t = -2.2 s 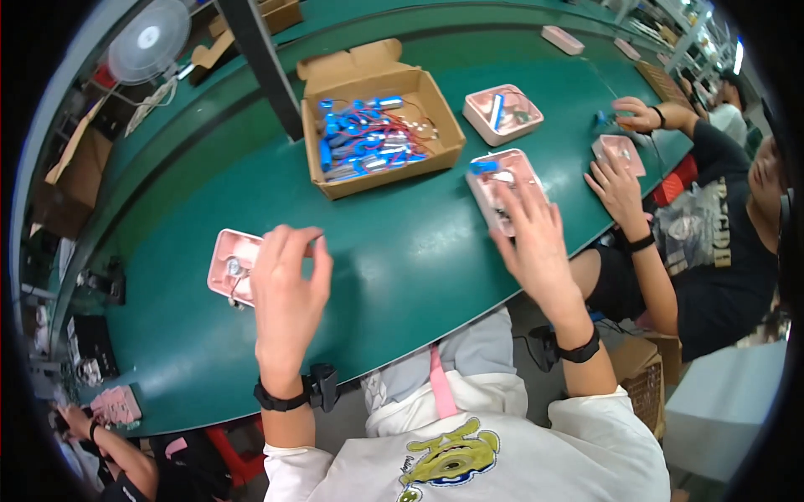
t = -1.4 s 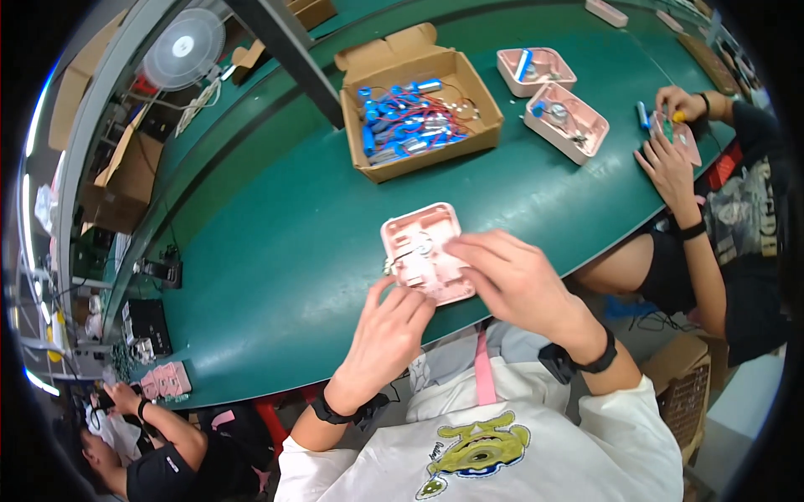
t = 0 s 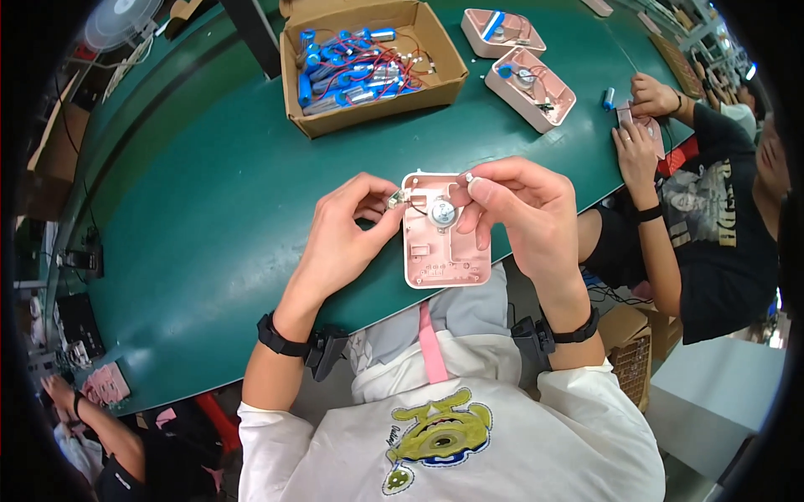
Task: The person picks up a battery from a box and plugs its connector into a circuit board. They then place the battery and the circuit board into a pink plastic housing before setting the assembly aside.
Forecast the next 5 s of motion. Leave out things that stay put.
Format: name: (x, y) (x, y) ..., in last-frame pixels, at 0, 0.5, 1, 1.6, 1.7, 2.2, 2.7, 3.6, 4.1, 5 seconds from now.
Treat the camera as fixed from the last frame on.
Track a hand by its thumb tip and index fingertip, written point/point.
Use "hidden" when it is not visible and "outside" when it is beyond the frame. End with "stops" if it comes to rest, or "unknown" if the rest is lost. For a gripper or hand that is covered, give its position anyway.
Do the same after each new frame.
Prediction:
blue battery with wires: hidden hidden hidden hidden hidden hidden (400, 148) (425, 162) (433, 166) (445, 174)
green circuit board: (397, 200) (400, 201) (402, 203) (399, 203) (395, 204) (398, 194) (408, 219) (407, 195) (406, 193) (415, 202)
left hand: (401, 209)/(393, 195) (402, 211)/(402, 195) (406, 213)/(402, 195) (406, 212)/(403, 194) (403, 211)/(399, 196) (406, 204)/(401, 189) (411, 226)/(413, 208) (409, 208)/(402, 194) (409, 202)/(396, 195) (411, 213)/(401, 207)
right hand: (475, 185)/(463, 176) (424, 198)/(427, 191) (423, 203)/(427, 193) (427, 192)/(421, 174) (435, 160)/(423, 133) (369, 62)/(369, 48) (446, 33)/(423, 35) (427, 197)/(425, 188) (424, 192)/(424, 186) (428, 205)/(433, 200)

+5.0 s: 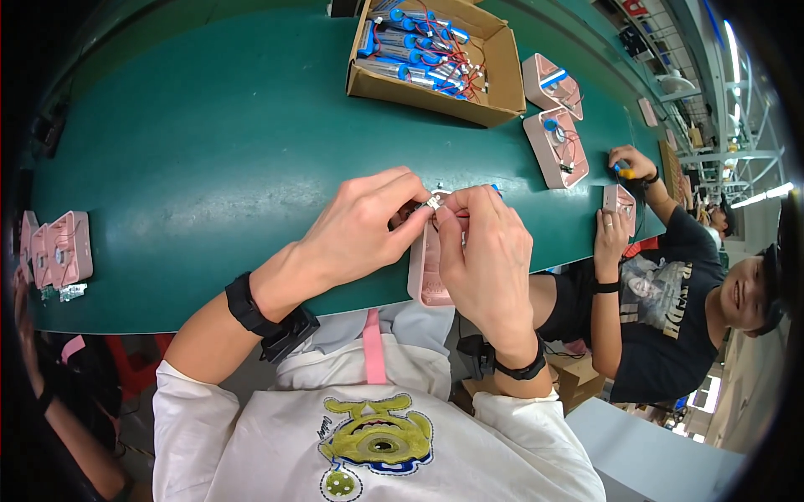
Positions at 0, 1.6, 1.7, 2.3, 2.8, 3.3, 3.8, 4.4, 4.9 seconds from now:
pink plastic housing: (435, 255) (537, 173) stops
pink plastic housing: (69, 248) (69, 248) (92, 237) (121, 225) (307, 204) (307, 214) (399, 255) (441, 242) (428, 242)
pink plastic housing: (41, 257) (41, 257) (40, 273) (76, 205) (289, 108) (309, 114) stops
blue battery with wires: (495, 191) (538, 134) stops
green circuit board: (430, 203) (508, 160) stops
green circuit board: hidden hidden hidden hidden (283, 245) (265, 225) (344, 240) (413, 200) (396, 194)
green circuit board: hidden (39, 314) (38, 315) hidden hidden (253, 129) stops
left hand: (425, 213)/(418, 203) (67, 203)/(61, 199) (61, 220)/(55, 218) (85, 223)/(79, 232) (299, 166)/(295, 159) (293, 229)/(276, 211) (368, 244)/(352, 223) (423, 213)/(416, 195) (402, 208)/(409, 191)
right hand: (447, 212)/(454, 209) (531, 219)/(546, 203) (512, 226)/(525, 210) (410, 251)/(421, 243) (351, 261)/(354, 216) (385, 288)/(372, 262) (473, 265)/(459, 246) (512, 232)/(516, 220) (456, 193)/(452, 185)

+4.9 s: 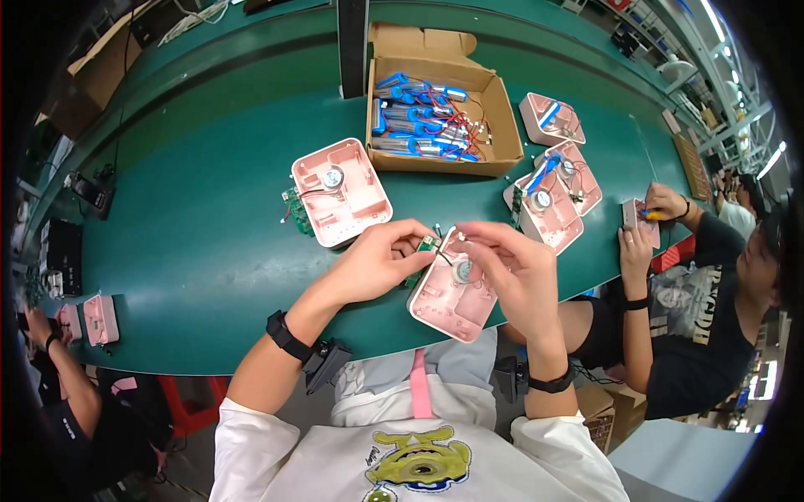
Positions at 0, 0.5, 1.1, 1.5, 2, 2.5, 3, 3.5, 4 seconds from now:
right hand: (470, 247)/(465, 240) (456, 257)/(458, 254) (453, 250)/(458, 244) (455, 254)/(458, 251) (451, 254)/(455, 249) (453, 256)/(456, 251) (453, 254)/(458, 251) (457, 246)/(459, 244) (497, 148)/(487, 130)

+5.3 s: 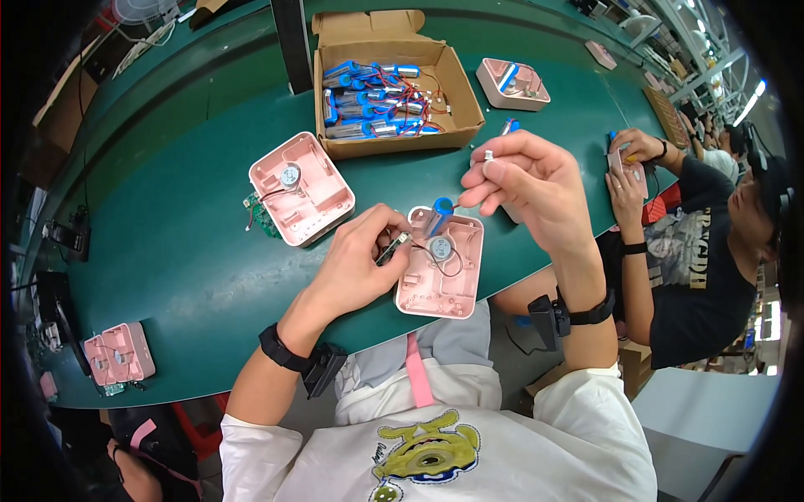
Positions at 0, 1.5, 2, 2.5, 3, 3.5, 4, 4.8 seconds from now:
pink plastic housing: (440, 264) (440, 264) (440, 264) (433, 267) (438, 248) (524, 172) (537, 170) (537, 170)
pink plastic housing: (300, 188) (300, 188) (300, 188) (300, 188) (300, 188) (300, 188) (380, 261) (419, 259)
blue battery with wires: (438, 216) hidden hidden (447, 223) (431, 240) (522, 151) (530, 145) (530, 145)
green circuit board: (392, 247) (407, 244) (422, 227) (400, 234) (432, 294) (484, 238) (532, 182) (532, 182)
green circuit board: (261, 215) (261, 215) (261, 215) (261, 215) (261, 215) (261, 215) (330, 264) (362, 241)
left hand: (405, 248)/(403, 231) (408, 241)/(418, 220) (407, 242)/(415, 224) (404, 234)/(403, 216) (412, 291)/(421, 276) (322, 231)/(317, 215) (319, 305)/(324, 284) (373, 235)/(373, 221)
right hand: (487, 164)/(471, 151) (434, 236)/(440, 235) (431, 235)/(433, 232) (444, 230)/(441, 205) (428, 311)/(467, 238) (518, 205)/(542, 165) (361, 256)/(348, 238) (439, 224)/(437, 216)

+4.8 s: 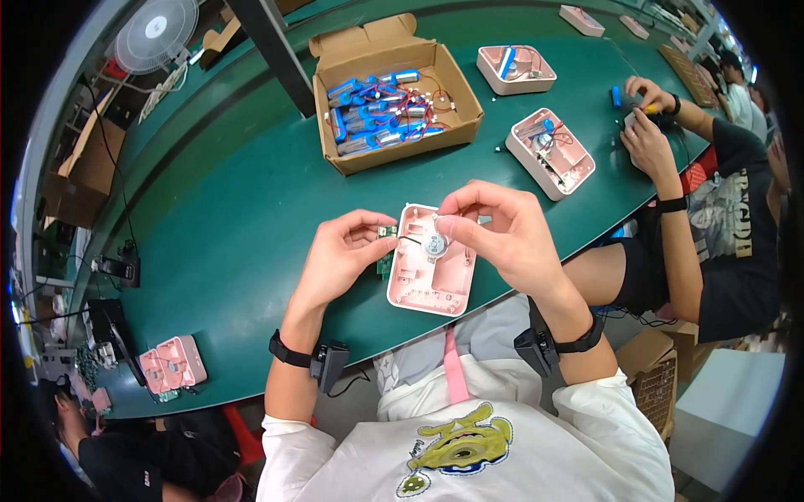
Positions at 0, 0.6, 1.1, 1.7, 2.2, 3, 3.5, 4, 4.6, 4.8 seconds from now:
pink plastic housing: (432, 260) (425, 267) (416, 272) (429, 281) stops
blue battery with wires: hidden hidden hidden hidden hidden hidden hidden (446, 147) (431, 224) (434, 233)
green circuit board: (386, 246) (399, 239) (400, 236) (392, 237) (421, 218) (412, 233) (406, 243) stops
left hand: (393, 240)/(394, 226) (400, 248)/(398, 233) (403, 243)/(400, 230) (407, 244)/(403, 230) (434, 221)/(428, 212) (445, 227)/(433, 215) (420, 251)/(415, 238) (413, 254)/(409, 241) stops
right hand: (442, 224)/(442, 216) (419, 241)/(423, 231) (419, 238)/(422, 230) (425, 229)/(427, 223) (462, 168)/(461, 160) (450, 107)/(446, 99) (439, 90)/(438, 81) (475, 53)/(465, 47) (463, 165)/(439, 162) (458, 196)/(445, 192)

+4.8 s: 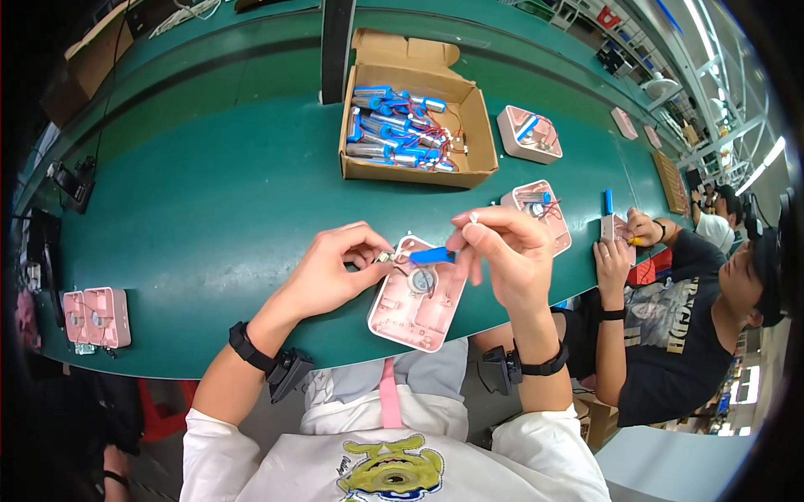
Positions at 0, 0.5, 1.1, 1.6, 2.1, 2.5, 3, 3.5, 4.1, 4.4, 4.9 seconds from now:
pink plastic housing: (418, 294) (418, 294) (418, 294) (418, 294) (431, 276) (516, 229) (519, 202) (533, 211) stops
pink plastic housing: (107, 316) (107, 316) (107, 316) (107, 316) (107, 316) (107, 316) (111, 306) (290, 296) (316, 289) (356, 310) (396, 307)
pink plastic housing: (77, 316) (77, 316) (77, 316) (77, 316) (77, 316) (77, 316) (77, 306) (242, 206) (313, 188) stops
blue battery with wires: (431, 256) hidden hidden hidden (420, 248) (511, 204) (519, 191) (529, 197) stops
blue battery with wires: hidden hidden hidden hidden hidden hidden hidden hidden (489, 139) (469, 293) (494, 326)
green circuit board: (383, 257) (392, 256) (388, 265) (408, 256) (404, 272) hidden hidden hidden hidden (543, 239) (543, 239)
green circuit board: (109, 351) (109, 351) (109, 351) (109, 351) (109, 351) (109, 351) (162, 352) (262, 344) (275, 315) (318, 317) (370, 309)
left hand: (387, 267)/(390, 255) (387, 264)/(397, 249) (386, 270)/(401, 248) (390, 271)/(400, 252) (392, 282)/(405, 258) (209, 242)/(208, 235) (91, 307)/(88, 298) (255, 256)/(255, 250) (289, 308)/(282, 268) (320, 311)/(326, 282) (363, 300)/(369, 281)
right hand: (467, 230)/(455, 223) (410, 266)/(407, 260) (414, 265)/(409, 263) (412, 261)/(410, 260) (408, 319)/(426, 257) (519, 259)/(519, 217) (505, 251)/(513, 219) (432, 162)/(421, 155) (488, 96)/(474, 90) (433, 241)/(422, 239) (464, 257)/(449, 265)

